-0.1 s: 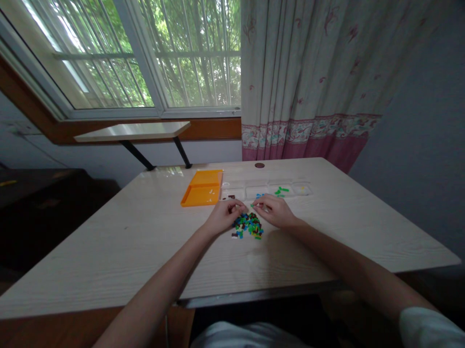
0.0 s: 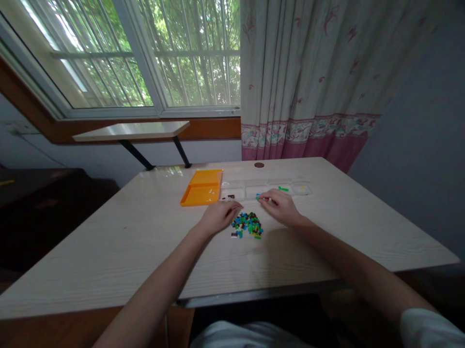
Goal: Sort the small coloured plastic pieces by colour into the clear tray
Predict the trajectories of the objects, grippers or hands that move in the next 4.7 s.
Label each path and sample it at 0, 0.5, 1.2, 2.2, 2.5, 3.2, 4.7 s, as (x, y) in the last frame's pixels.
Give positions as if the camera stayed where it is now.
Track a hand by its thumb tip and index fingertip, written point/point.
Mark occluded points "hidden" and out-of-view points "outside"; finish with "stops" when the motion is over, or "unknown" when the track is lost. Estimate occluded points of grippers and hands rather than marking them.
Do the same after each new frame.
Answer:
light green plastic piece: (260, 197) (263, 196) (274, 186) hidden hidden hidden hidden
blue plastic piece: hidden hidden hidden hidden (249, 214) (260, 196) (264, 194)
left hand: (238, 210)/(242, 209) (234, 212)/(238, 210) (235, 212)/(236, 212) (243, 212)/(243, 213) (247, 215)/(247, 216) (235, 211)/(237, 212) (243, 211)/(245, 209)
right hand: (261, 202)/(258, 200) (264, 200)/(261, 198) (276, 189)/(273, 188) (253, 214)/(251, 212) (251, 216)/(249, 214) (263, 200)/(260, 199) (267, 190)/(265, 188)

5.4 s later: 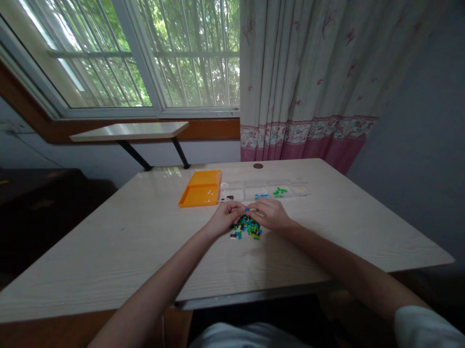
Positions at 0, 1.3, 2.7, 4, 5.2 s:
blue plastic piece: (247, 209) (257, 199) (269, 187) hidden hidden
left hand: (247, 209)/(247, 215) (239, 213)/(240, 214) (231, 217)/(229, 219) (243, 217)/(243, 217) (240, 211)/(241, 211)
right hand: (249, 212)/(248, 210) (261, 202)/(259, 201) (272, 189)/(271, 188) (249, 219)/(246, 215) (255, 212)/(254, 211)

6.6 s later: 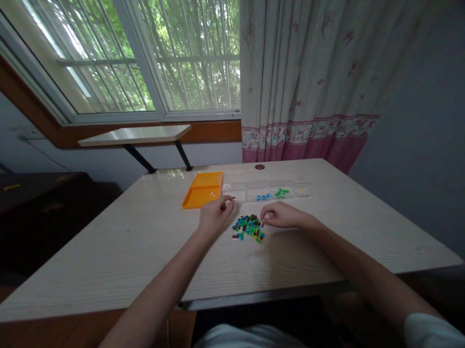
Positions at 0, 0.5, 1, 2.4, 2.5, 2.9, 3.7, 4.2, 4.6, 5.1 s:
cream plastic piece: (228, 202) (211, 195) hidden hidden hidden hidden hidden hidden hidden hidden
thin brown plastic piece: hidden hidden (243, 210) (240, 201) (240, 201) (239, 199) (222, 194) (223, 197) stops
left hand: (231, 202)/(230, 201) (209, 196)/(206, 197) (239, 212)/(240, 210) (236, 204)/(237, 202) (236, 204)/(237, 202) (235, 203)/(236, 201) (222, 197)/(219, 197) (232, 205)/(232, 204) (243, 217)/(246, 218) (249, 220)/(251, 222)
right hand: (264, 222)/(262, 222) (265, 225)/(262, 226) (256, 215)/(256, 216) (261, 235)/(264, 228) (261, 234)/(264, 228) (261, 232)/(265, 228) (261, 234)/(264, 229) (264, 228)/(265, 227) (264, 228)/(264, 229) (255, 217)/(253, 216)

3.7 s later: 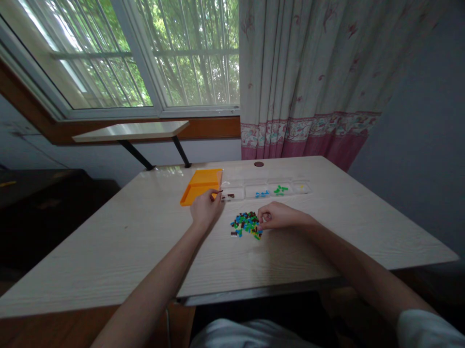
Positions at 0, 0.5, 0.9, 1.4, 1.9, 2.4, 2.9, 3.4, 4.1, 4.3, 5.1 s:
green plastic piece: hidden hidden hidden (250, 214) (250, 211) (251, 214) (258, 201) (266, 192) (273, 186) (281, 187) hidden
left hand: (220, 194)/(218, 194) (230, 202)/(231, 201) (242, 214)/(245, 215) (248, 217)/(249, 219) (247, 216)/(249, 216) (247, 215)/(248, 216) (249, 222)/(252, 220) (256, 235)/(261, 235) (253, 234)/(255, 233) stops
right hand: (260, 231)/(262, 226) (263, 225)/(263, 224) (263, 225)/(262, 226) (254, 214)/(251, 214) (253, 215)/(250, 211) (253, 216)/(253, 214) (261, 204)/(259, 202) (269, 193)/(267, 192) (277, 189)/(274, 187) (285, 187)/(284, 187) (261, 214)/(256, 216)

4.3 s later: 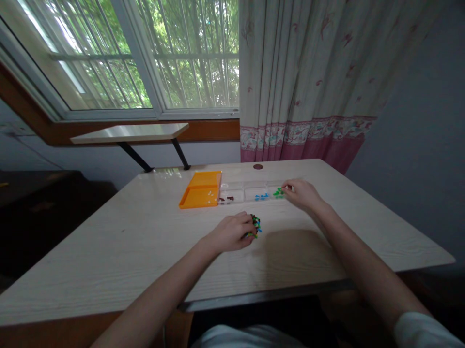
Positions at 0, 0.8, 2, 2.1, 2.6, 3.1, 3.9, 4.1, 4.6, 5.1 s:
green plastic piece: hidden hidden (251, 216) (252, 216) (263, 198) (261, 199) (266, 196) (277, 187) hidden hidden
left hand: (253, 237)/(255, 236) (250, 238)/(254, 237) (249, 220)/(249, 220) (248, 219)/(248, 218) (236, 214)/(237, 215) (238, 216)/(243, 215) (239, 217)/(242, 217) (240, 217)/(244, 217) (244, 219)/(248, 218) (245, 217)/(245, 217)
right hand: (284, 189)/(283, 189) (260, 216)/(256, 218) (255, 220)/(254, 219) (255, 219)/(255, 218) (265, 200)/(263, 199) (263, 202)/(262, 202) (268, 198)/(266, 197) (280, 189)/(279, 189) (274, 195)/(271, 194) (254, 219)/(251, 218)

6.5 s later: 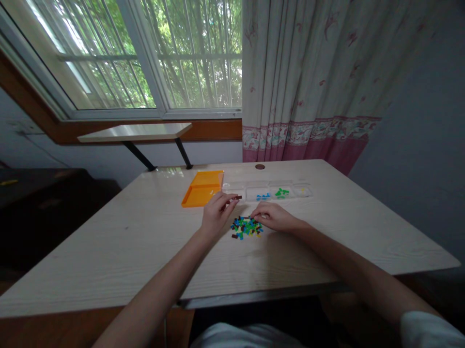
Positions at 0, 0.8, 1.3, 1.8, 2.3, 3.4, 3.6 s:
dark brown plastic piece: (239, 197) (230, 190) (226, 199) (226, 199) (226, 199) hidden hidden
left hand: (236, 202)/(238, 198) (231, 195)/(230, 191) (243, 212)/(244, 213) (247, 219)/(248, 221) (247, 219)/(249, 221) (249, 215)/(250, 214) (246, 213)/(247, 211)

